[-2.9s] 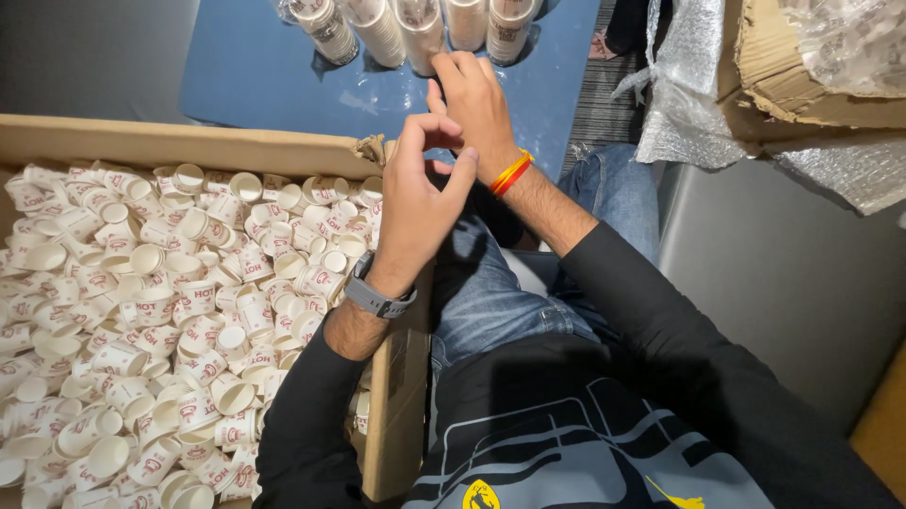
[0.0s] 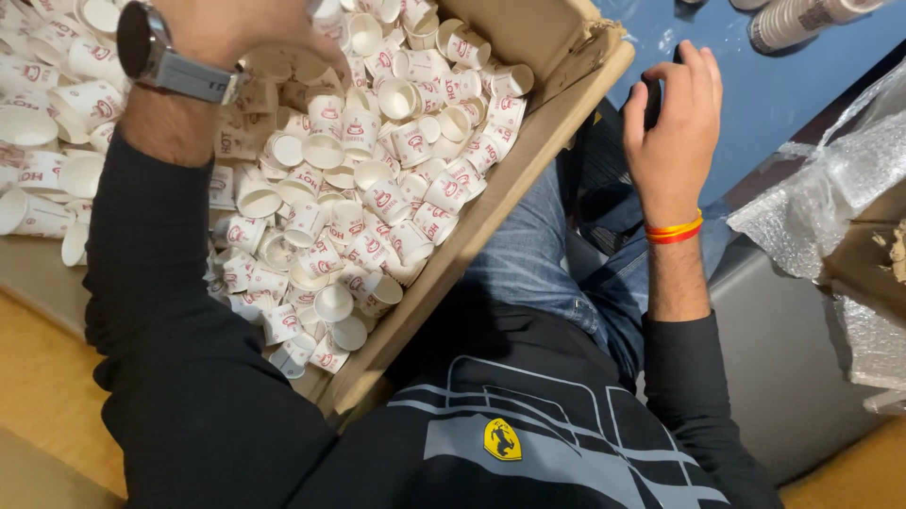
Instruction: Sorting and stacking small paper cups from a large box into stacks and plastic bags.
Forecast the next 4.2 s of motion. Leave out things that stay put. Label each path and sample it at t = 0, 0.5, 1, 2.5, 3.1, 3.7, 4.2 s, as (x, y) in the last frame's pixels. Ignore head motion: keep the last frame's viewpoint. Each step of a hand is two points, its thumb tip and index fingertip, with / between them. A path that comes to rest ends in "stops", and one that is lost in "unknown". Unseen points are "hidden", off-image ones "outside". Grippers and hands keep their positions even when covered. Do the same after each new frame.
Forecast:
stack of white paper cups: hidden (382, 0) (589, 174) (738, 126) stops
white paper cup with red print: hidden hidden hidden (539, 231) (769, 115) hidden hidden
white paper cup with red print: hidden hidden hidden hidden hidden (512, 182) (808, 118)
right hand: (645, 93)/(655, 80) (657, 100)/(670, 85) (616, 230)/(640, 210) (539, 260)/(568, 218) (742, 135)/(770, 136) (612, 246)/(729, 186) (759, 140)/(796, 131)

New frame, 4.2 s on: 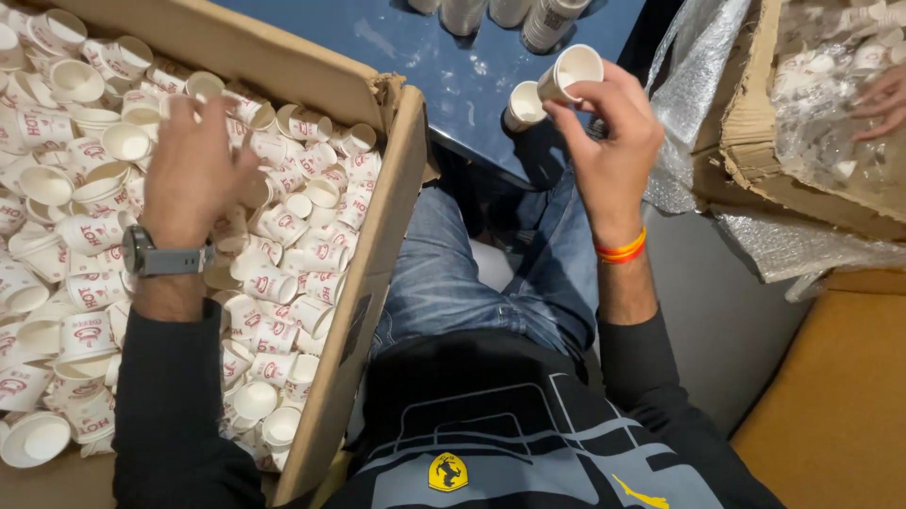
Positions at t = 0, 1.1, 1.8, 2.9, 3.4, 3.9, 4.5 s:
white paper cup with red print: hidden (395, 256) (541, 84) hidden hidden hidden hidden
white paper cup with red print: hidden hidden hidden (588, 73) (543, 90) hidden hidden
left hand: (248, 154)/(238, 118) (392, 258)/(398, 179) (230, 155)/(201, 120) (219, 132)/(204, 99) (195, 138)/(193, 138) (164, 134)/(175, 124) (371, 213)/(357, 189)
right hand: (548, 105)/(568, 88) (408, 288)/(399, 238) (535, 115)/(554, 89) (583, 94)/(593, 81) (537, 115)/(558, 89) (538, 149)/(556, 136) (439, 250)/(461, 181)

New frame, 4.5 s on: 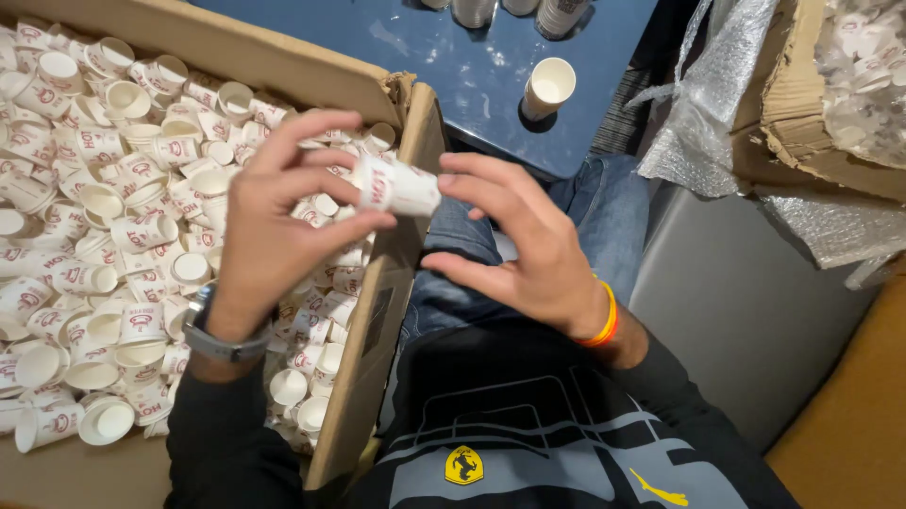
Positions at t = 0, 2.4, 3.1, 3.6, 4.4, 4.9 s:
white paper cup with red print: hidden hidden (159, 55) (582, 109) hidden hidden
left hand: (377, 214)/(361, 192) (185, 63)/(164, 40) (154, 56)/(164, 32) (291, 126)/(291, 106) (171, 112)/(164, 93) (245, 152)/(221, 124)
right hand: (441, 248)/(458, 179) (409, 390)/(405, 369) (440, 319)/(440, 293) (575, 137)/(591, 130) (573, 127)/(603, 86) (558, 172)/(580, 139)

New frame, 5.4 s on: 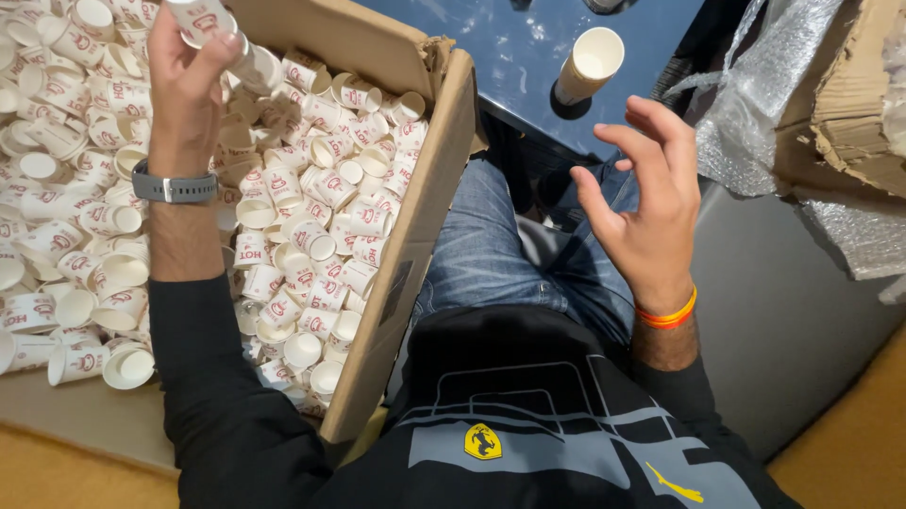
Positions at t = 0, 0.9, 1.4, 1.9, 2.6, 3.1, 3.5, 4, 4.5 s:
stack of white paper cups: (589, 65) (589, 65) (589, 65) (589, 65) (589, 65) (589, 65) (589, 65) (598, 75) (572, 89)
white paper cup with red print: (202, 20) (590, 85) (606, 51) hidden hidden hidden hidden hidden hidden
white paper cup with red print: hidden hidden hidden hidden (285, 106) (426, 151) (529, 161) (615, 54) hidden
white paper cup with red print: hidden hidden hidden hidden hidden (416, 222) (492, 199) outside (598, 33)
left hand: (229, 40)/(219, 14) (323, 91)/(310, 69) (282, 138)/(283, 135) (258, 103)/(253, 99) (268, 108)/(276, 97) (410, 180)/(438, 177) (518, 154)/(528, 169) outside outside/(605, 27)
right hand: (578, 171)/(604, 139) (578, 122)/(596, 88) (594, 97)/(634, 53) (590, 132)/(619, 114) (575, 190)/(597, 169) (464, 213)/(452, 174) (555, 176)/(544, 118) (586, 94)/(641, 38) (550, 113)/(603, 54)

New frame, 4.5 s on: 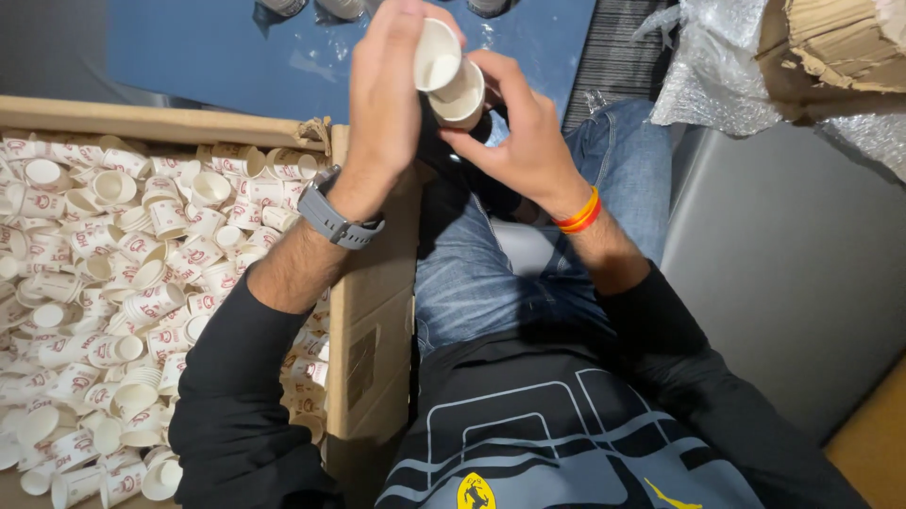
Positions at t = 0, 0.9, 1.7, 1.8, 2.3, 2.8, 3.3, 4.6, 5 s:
stack of white paper cups: (459, 99) (446, 78) (433, 103) stops
few nested white paper cups: hidden hidden (329, 286) (357, 290) (375, 270) (388, 273) (390, 271) (404, 78) (402, 80)
white paper cup with red print: hidden hidden hidden hidden (403, 238) (418, 95) hidden hidden hidden
left hand: (409, 14)/(449, 38) (181, 191)/(177, 173) (354, 306)/(342, 236) (395, 317)/(387, 242) (420, 287)/(396, 217) (427, 289)/(379, 234) (423, 287)/(389, 228) (406, 286)/(367, 210) (179, 218)/(156, 204)
right hand: (446, 131)/(471, 55) (430, 119)/(449, 63) (404, 287)/(394, 253) (403, 306)/(391, 285) (437, 233)/(436, 221) (459, 129)/(440, 96) (449, 252)/(429, 223) (445, 103)/(439, 103) (460, 103)/(446, 103)

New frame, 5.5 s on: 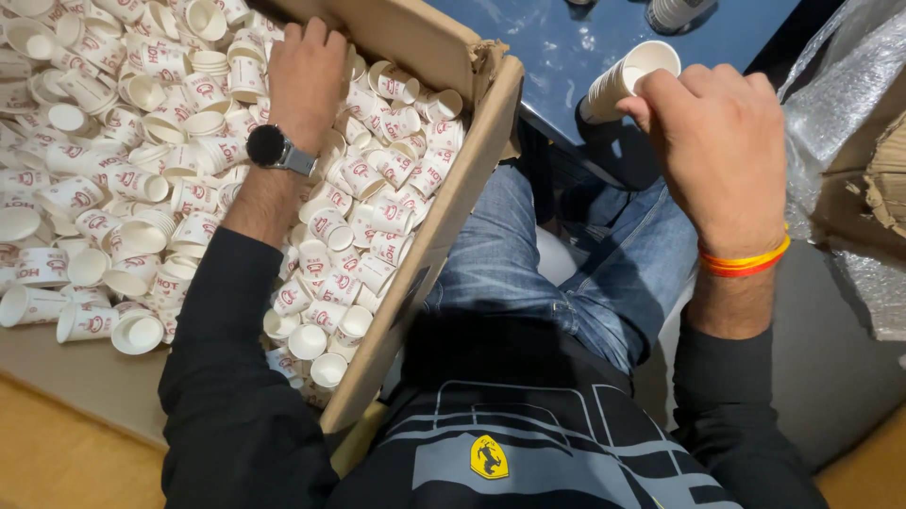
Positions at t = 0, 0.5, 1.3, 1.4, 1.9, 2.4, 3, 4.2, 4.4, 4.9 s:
nested paper cups marked HOT: hidden (317, 54) (492, 209) (500, 209) (482, 225) (483, 200) (639, 61) hidden hidden hidden
left hand: (332, 68)/(331, 57) (342, 79)/(308, 23) (484, 270)/(502, 154) (486, 266)/(512, 145) (493, 222)/(503, 185) (489, 231)/(477, 142) (329, 139)/(298, 101) (508, 232)/(512, 173) (505, 232)/(517, 179) (534, 205)/(542, 136)
right hand: (621, 109)/(663, 106) (589, 198)/(615, 162) (550, 216)/(538, 212) (549, 210)/(538, 207) (531, 214)/(533, 186) (518, 224)/(523, 197) (632, 107)/(652, 65) (627, 97)/(665, 70) (631, 94)/(665, 71) (615, 107)/(619, 74)

